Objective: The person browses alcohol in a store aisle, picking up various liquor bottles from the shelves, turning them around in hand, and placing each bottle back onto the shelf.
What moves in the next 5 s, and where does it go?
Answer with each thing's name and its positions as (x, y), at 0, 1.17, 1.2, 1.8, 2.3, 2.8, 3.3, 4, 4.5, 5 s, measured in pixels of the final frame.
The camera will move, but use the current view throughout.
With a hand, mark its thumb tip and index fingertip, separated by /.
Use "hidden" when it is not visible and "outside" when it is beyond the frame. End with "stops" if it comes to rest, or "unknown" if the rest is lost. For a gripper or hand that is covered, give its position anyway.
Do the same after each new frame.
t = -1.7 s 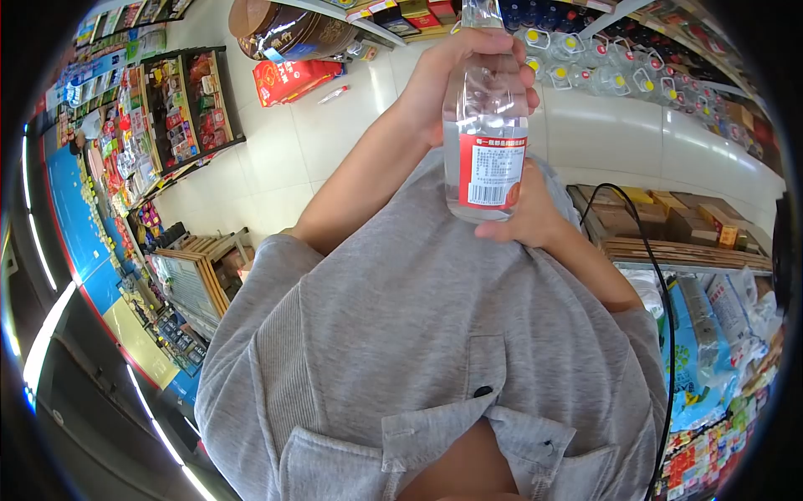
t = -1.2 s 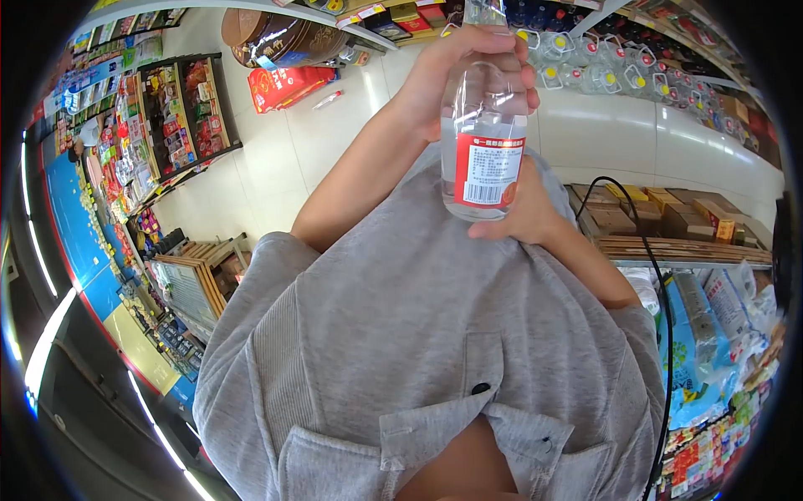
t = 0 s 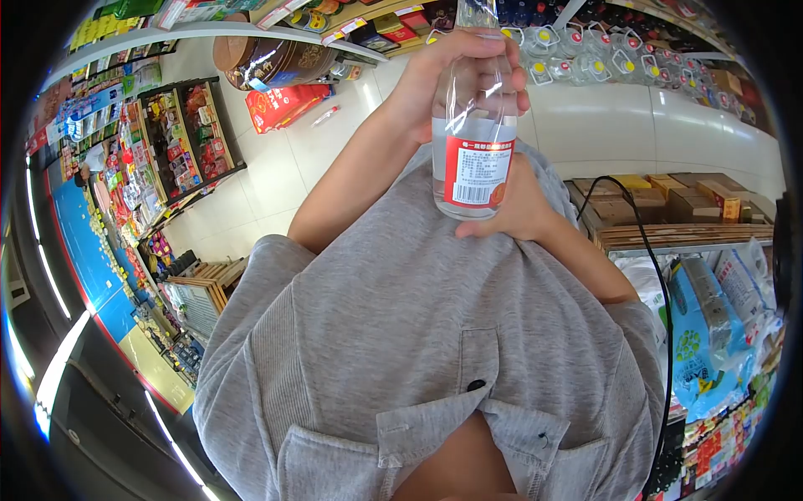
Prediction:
clear liquor bottle with red and white label: (474, 115) (477, 120) (477, 122) (465, 115) (441, 105) (408, 104) (361, 101) (385, 101) (434, 106) (463, 101)
left hand: (484, 39)/(515, 61) (487, 44)/(513, 65) (486, 45)/(512, 65) (474, 40)/(502, 61) (445, 36)/(476, 53) (406, 38)/(439, 49) (354, 38)/(387, 44) (380, 33)/(411, 44) (435, 34)/(465, 48) (465, 27)/(493, 46)
right hand: (454, 235)/(454, 179) (458, 238)/(457, 180) (458, 238)/(457, 180) (449, 230)/(450, 175) (432, 223)/(433, 168) (409, 218)/(408, 164) (366, 213)/(367, 164) (388, 214)/(388, 163) (434, 221)/(428, 168) (455, 218)/(449, 164)

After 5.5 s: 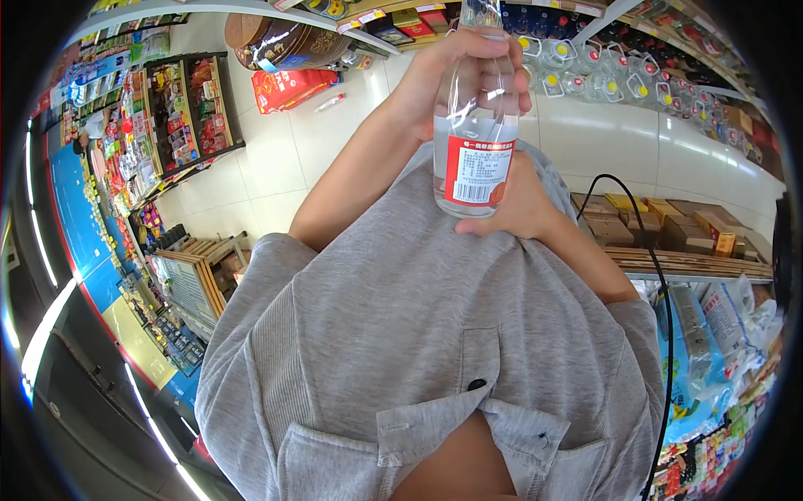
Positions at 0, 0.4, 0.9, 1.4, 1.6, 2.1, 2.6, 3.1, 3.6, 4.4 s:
clear liquor bottle with red and white label: (477, 114) (469, 107) (479, 114) (482, 112) (476, 111) (475, 111) (488, 108) (482, 101) (449, 96) (487, 108)
left hand: (490, 42)/(516, 62) (483, 32)/(510, 53) (492, 40)/(518, 60) (497, 41)/(523, 61) (488, 36)/(515, 57) (488, 35)/(514, 58) (503, 34)/(527, 57) (496, 29)/(520, 52) (459, 22)/(487, 44) (502, 37)/(528, 59)
right hand: (455, 229)/(454, 174) (450, 225)/(450, 171) (459, 232)/(458, 179) (459, 229)/(460, 174) (455, 228)/(456, 174) (456, 226)/(455, 173) (466, 224)/(466, 171) (459, 217)/(460, 165) (427, 215)/(432, 161) (463, 224)/(464, 170)

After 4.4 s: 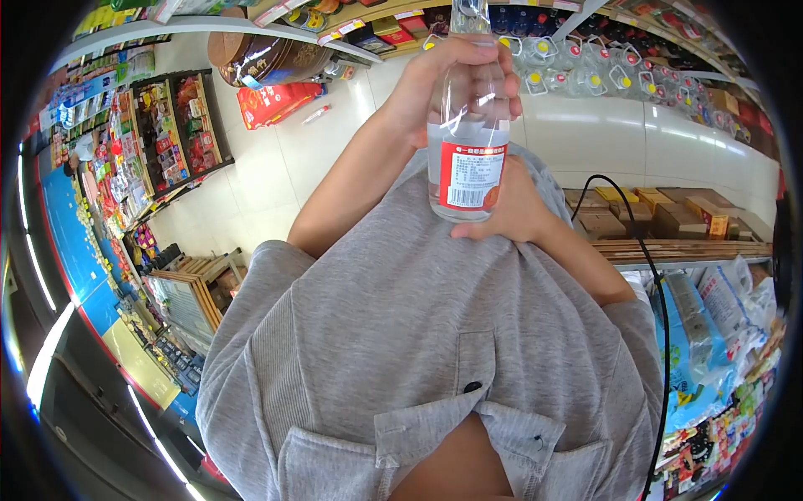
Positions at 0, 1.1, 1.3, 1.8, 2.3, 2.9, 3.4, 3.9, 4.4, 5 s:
clear liquor bottle with red and white label: (468, 119) (407, 120) (381, 123) (392, 145) (441, 165) (461, 166) (451, 166) (416, 158) (347, 124) (309, 96)
left hand: (479, 47)/(507, 67) (400, 47)/(431, 64) (365, 54)/(396, 65) (385, 79)/(417, 92) (450, 101)/(475, 117) (477, 105)/(501, 121) (462, 105)/(486, 121) (410, 99)/(439, 111) (323, 66)/(351, 70) (279, 49)/(300, 50)
right hand: (451, 235)/(450, 181) (392, 233)/(397, 181) (369, 236)/(375, 184) (379, 251)/(382, 197) (427, 270)/(423, 218) (445, 271)/(443, 220) (436, 270)/(434, 222) (405, 262)/(406, 213) (336, 221)/(346, 181) (300, 183)/(314, 148)

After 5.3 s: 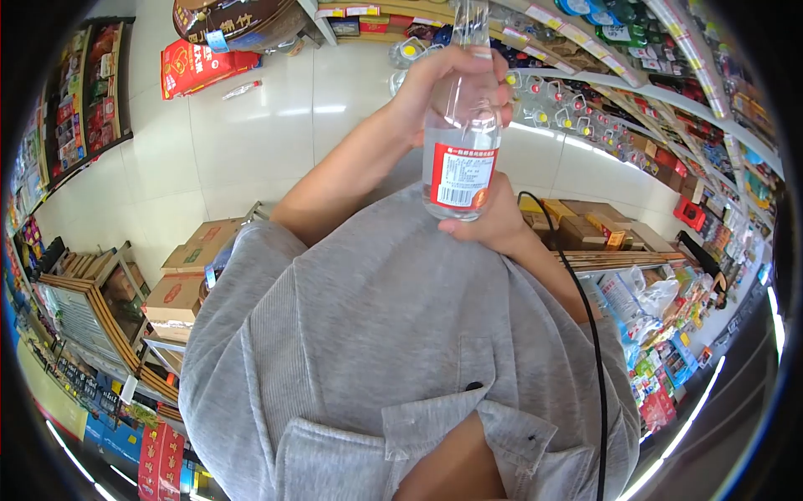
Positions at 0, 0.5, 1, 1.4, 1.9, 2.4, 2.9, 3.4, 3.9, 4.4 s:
clear liquor bottle with red and white label: (463, 127) (505, 47) (617, 38) hidden hidden hidden hidden hidden hidden hidden
clear liquor bottle with shiny gold label and orange cap: hidden hidden hidden hidden hidden hidden hidden hidden (746, 142) (661, 160)
left hand: (475, 62)/(495, 78) (586, 38)/(575, 23) unknown
right hand: (438, 229)/(439, 186) (500, 107)/(551, 64) (658, 86)/(673, 37) (678, 90)/(698, 76) unknown

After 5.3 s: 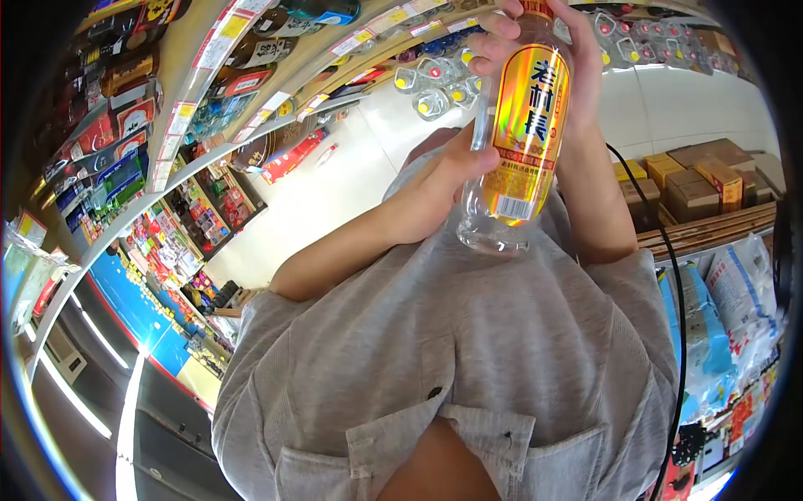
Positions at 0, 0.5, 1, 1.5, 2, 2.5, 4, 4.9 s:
clear liquor bottle with shiny gold label and orange cap: (518, 125) (492, 132) (514, 169) (517, 184) (505, 192) (488, 198) (395, 146) (406, 123)
left hand: (489, 143)/(517, 126) (474, 154)/(501, 132) (251, 356)/(134, 269) (303, 422)/(128, 365) (246, 414)/(104, 349) (260, 305)/(180, 186) (353, 144)/(447, 141) (424, 216)/(448, 131)
right hand: outside/(525, 10) outside/(486, 15) (560, 37)/(528, 66) (572, 55)/(537, 84) (552, 64)/(522, 95) (533, 54)/(496, 92) (403, 127)/(403, 56) (432, 56)/(380, 27)

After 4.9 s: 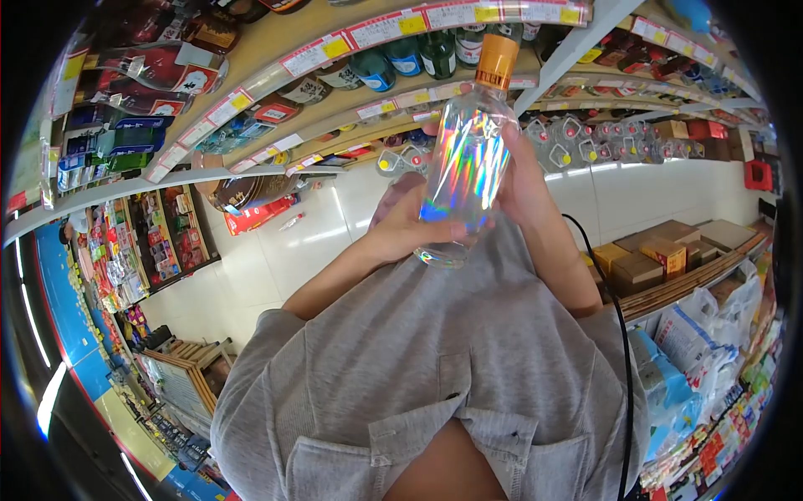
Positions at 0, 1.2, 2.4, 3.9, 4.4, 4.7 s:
clear liquor bottle with shiny gold label and orange cap: (468, 163) (249, 69) outside outside stops
left hand: (467, 232)/(478, 182) (302, 83)/(241, 70) (272, 1)/(222, 10) (551, 265)/(556, 247) (654, 278)/(658, 261) (696, 203)/(700, 186)
right hand: (504, 122)/(460, 96) (357, 156)/(349, 58) (453, 159)/(454, 141) (563, 269)/(545, 257) (661, 282)/(651, 263) (660, 285)/(652, 273)

